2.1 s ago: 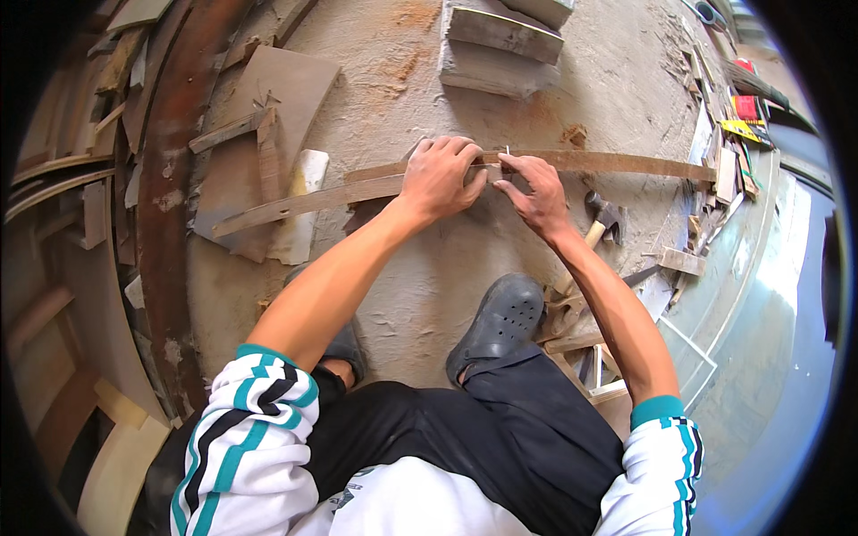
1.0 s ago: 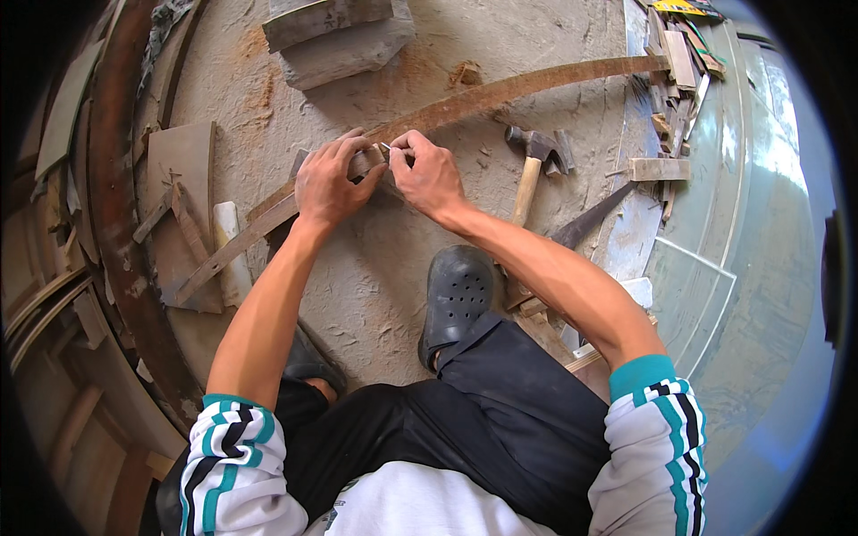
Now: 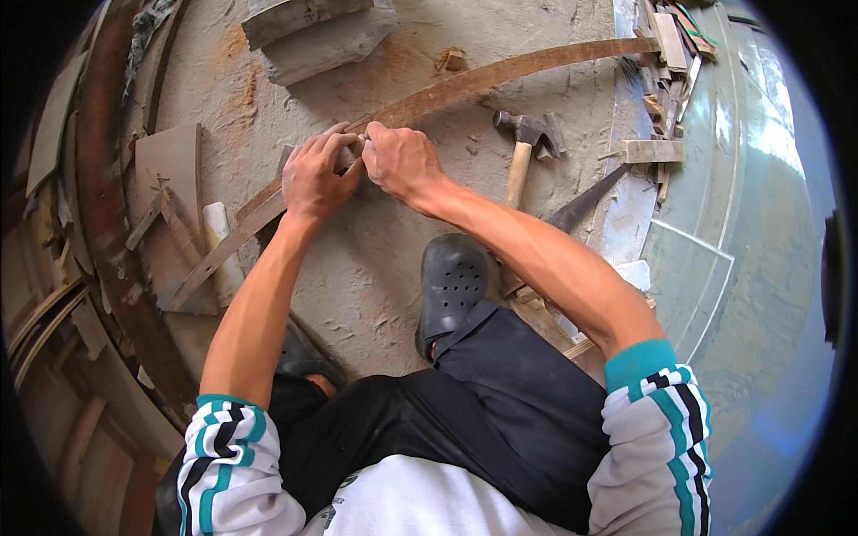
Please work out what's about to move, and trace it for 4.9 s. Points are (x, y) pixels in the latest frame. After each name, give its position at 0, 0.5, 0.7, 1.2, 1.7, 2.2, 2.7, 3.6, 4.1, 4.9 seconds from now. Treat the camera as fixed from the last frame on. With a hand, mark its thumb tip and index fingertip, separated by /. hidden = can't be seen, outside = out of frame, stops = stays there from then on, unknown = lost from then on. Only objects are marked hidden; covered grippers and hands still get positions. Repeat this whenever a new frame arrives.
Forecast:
short pale wooden strip: (257, 220) (259, 220) (259, 218) (258, 219) (257, 218) (255, 220) (228, 225) (348, 188) (372, 176) (357, 164)
small metal nail: (363, 138) (399, 187) (397, 149) (370, 137) (361, 137) (413, 179) hidden hidden (400, 171) (394, 185)
left hand: (355, 156)/(350, 138) (367, 157)/(351, 135) (367, 154)/(352, 136) (366, 158)/(351, 137) (361, 158)/(351, 138) (370, 154)/(354, 133) (337, 134)/(319, 110) (269, 49)/(243, 71) (347, 123)/(292, 92) (303, 173)/(293, 139)
right hand: (369, 142)/(378, 144) (408, 186)/(412, 188) (405, 151)/(407, 152) (377, 138)/(379, 136) (374, 148)/(376, 145) (418, 183)/(422, 181) (424, 173)/(417, 167) (364, 240)/(372, 190) (388, 215)/(395, 176) (385, 228)/(393, 191)

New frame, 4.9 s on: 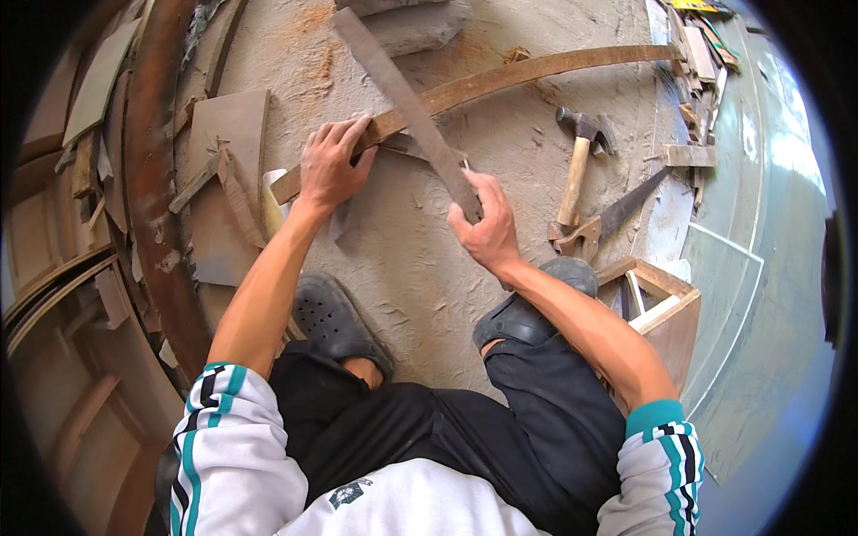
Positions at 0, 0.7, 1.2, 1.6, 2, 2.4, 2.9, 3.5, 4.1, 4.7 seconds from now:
short pale wooden strip: (432, 142) (400, 184) (397, 188) stops
small metal nail: (466, 165) (429, 197) (423, 197) (419, 159) (393, 123) (387, 144) (390, 144) (390, 144) (377, 123) (373, 124)
left hand: (372, 150)/(366, 115) (365, 131)/(348, 103) (366, 132)/(351, 103) stops
right hand: (456, 206)/(465, 170) (415, 235)/(427, 201) (413, 234)/(421, 202) (426, 173)/(423, 163) (402, 127)/(402, 126) (393, 141)/(393, 136) (397, 142)/(396, 139) (395, 139)/(395, 136) (386, 126)/(388, 127) (375, 134)/(383, 137)

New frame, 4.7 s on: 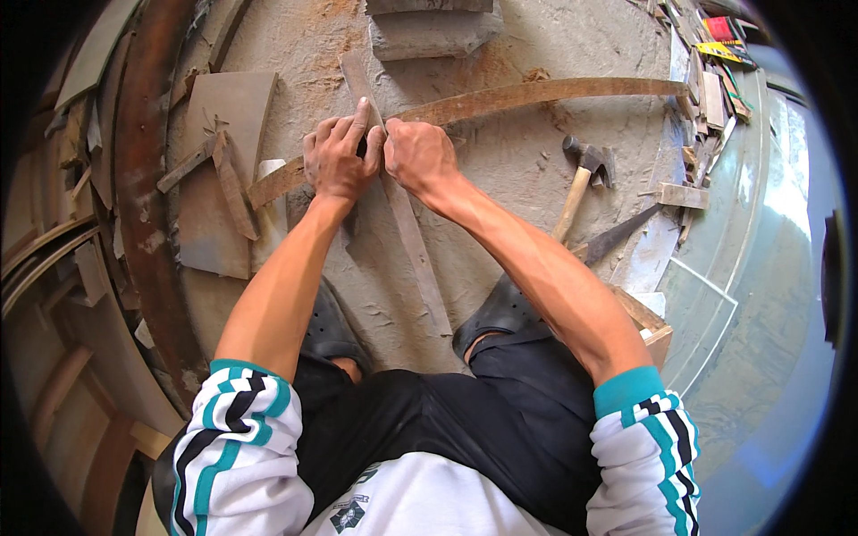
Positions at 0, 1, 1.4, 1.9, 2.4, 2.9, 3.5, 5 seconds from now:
right hand: (385, 137)/(391, 140) (390, 125)/(394, 128) (410, 169)/(414, 170) (394, 130)/(401, 132) (393, 130)/(401, 134) (407, 153)/(408, 150) (398, 128)/(401, 129) (394, 138)/(397, 139)

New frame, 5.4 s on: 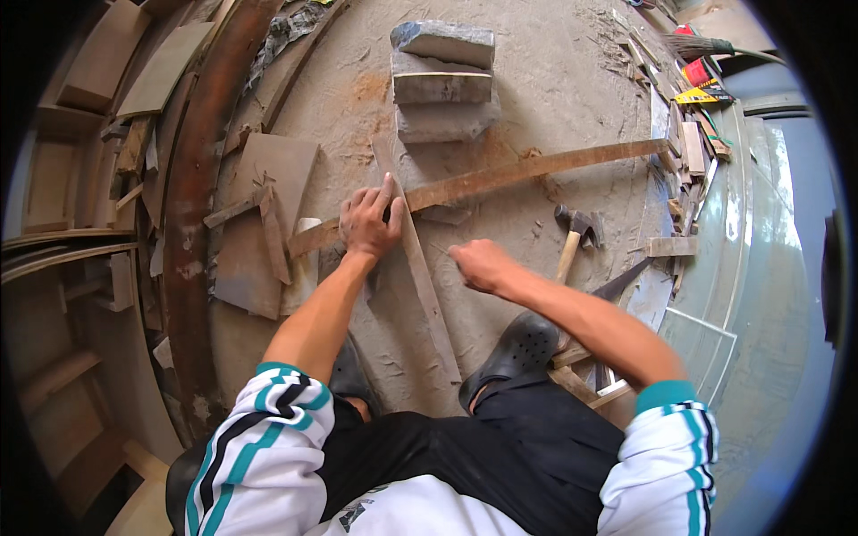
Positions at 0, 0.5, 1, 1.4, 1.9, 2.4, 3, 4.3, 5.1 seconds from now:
short pale wooden strip: (417, 263) (364, 232) (398, 171) (466, 179) (503, 176) (506, 174) (507, 173) (519, 172) (517, 175)
small metal nail: hidden hidden (452, 162) (500, 161) (546, 151) hidden hidden hidden hidden
left hand: (400, 203)/(390, 176) (332, 172)/(311, 148) (312, 142)/(264, 141) (327, 175)/(323, 179) (405, 214)/(389, 190) (413, 209)/(393, 196) (414, 209)/(395, 196) (515, 175)/(487, 170) (504, 192)/(483, 177)
right hand: (464, 264)/(461, 260) (434, 268)/(438, 247) (453, 213)/(451, 169) (508, 197)/(505, 170) (558, 175)/(547, 155) (563, 174)/(552, 153) (566, 173)/(553, 151) (557, 171)/(547, 154) (553, 175)/(545, 155)

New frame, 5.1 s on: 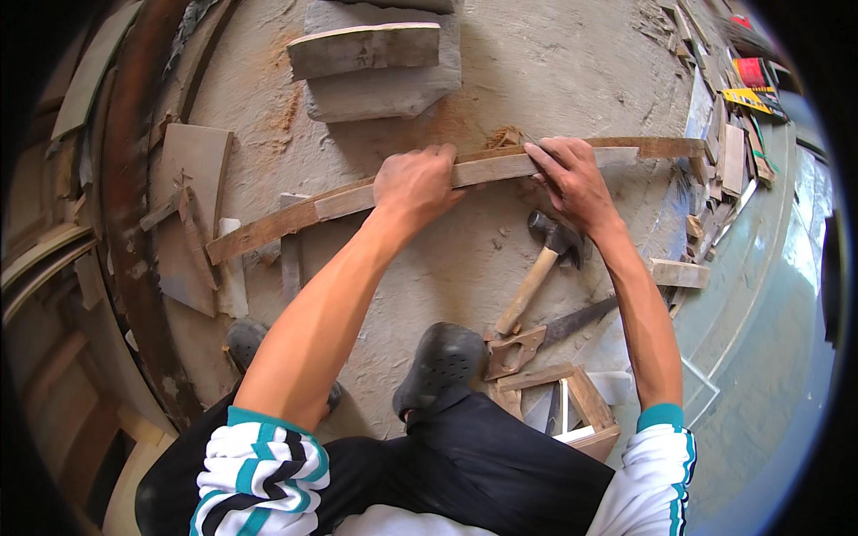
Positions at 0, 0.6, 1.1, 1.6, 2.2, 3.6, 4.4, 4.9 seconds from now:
short pale wooden strip: (488, 169) (487, 166) (501, 162) (505, 160) (492, 164) (484, 176) stops
small metal nail: hidden (530, 145) hidden hidden (534, 133) (492, 145) (488, 148) (495, 152)
left hand: (467, 190)/(442, 167) (486, 192)/(451, 168) (503, 189)/(466, 163) (502, 190)/(464, 167) (491, 187)/(452, 169) (483, 196)/(440, 178) (481, 196)/(437, 179) (474, 196)/(439, 177)
right hand: (540, 174)/(531, 147) (552, 173)/(537, 142) (559, 170)/(544, 139) (558, 169)/(545, 138) (545, 170)/(536, 141) (504, 146)/(495, 138) (495, 153)/(493, 142) (489, 147)/(489, 142)

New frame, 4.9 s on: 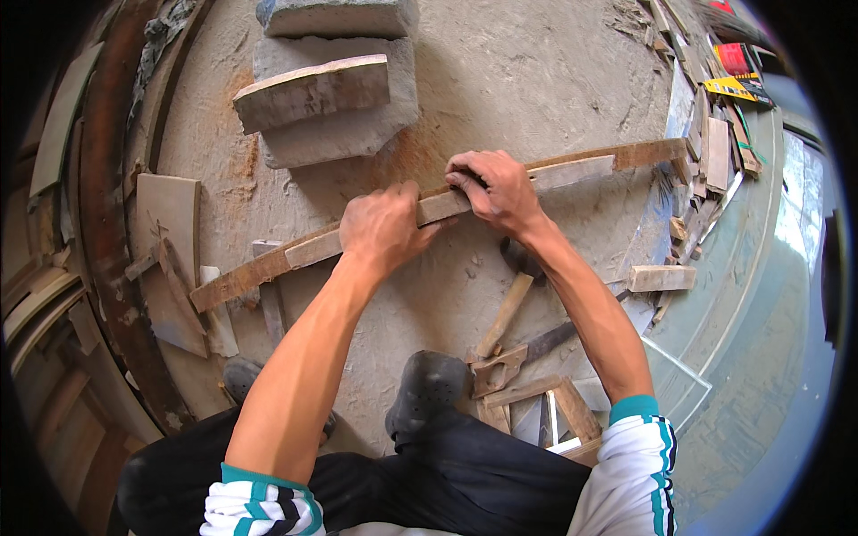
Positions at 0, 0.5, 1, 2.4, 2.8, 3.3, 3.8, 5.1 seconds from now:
short pale wooden strip: (450, 205) (456, 198) (455, 215) (457, 266) (457, 264) (458, 268) stops
small metal nail: (461, 183) (469, 187) (477, 191) (474, 239) (475, 243) (484, 226) (471, 227) (468, 231)
left hand: (443, 227)/(406, 210) (451, 220)/(405, 206) (429, 230)/(428, 175) (444, 210)/(430, 158) (443, 214)/(429, 162) (444, 214)/(433, 161) stops
right hand: (454, 177)/(454, 171) (481, 157)/(479, 145) (481, 230)/(475, 207) (449, 283)/(468, 244) (448, 290)/(470, 250) (461, 261)/(476, 234) (457, 256)/(464, 236) (476, 235)/(478, 236)

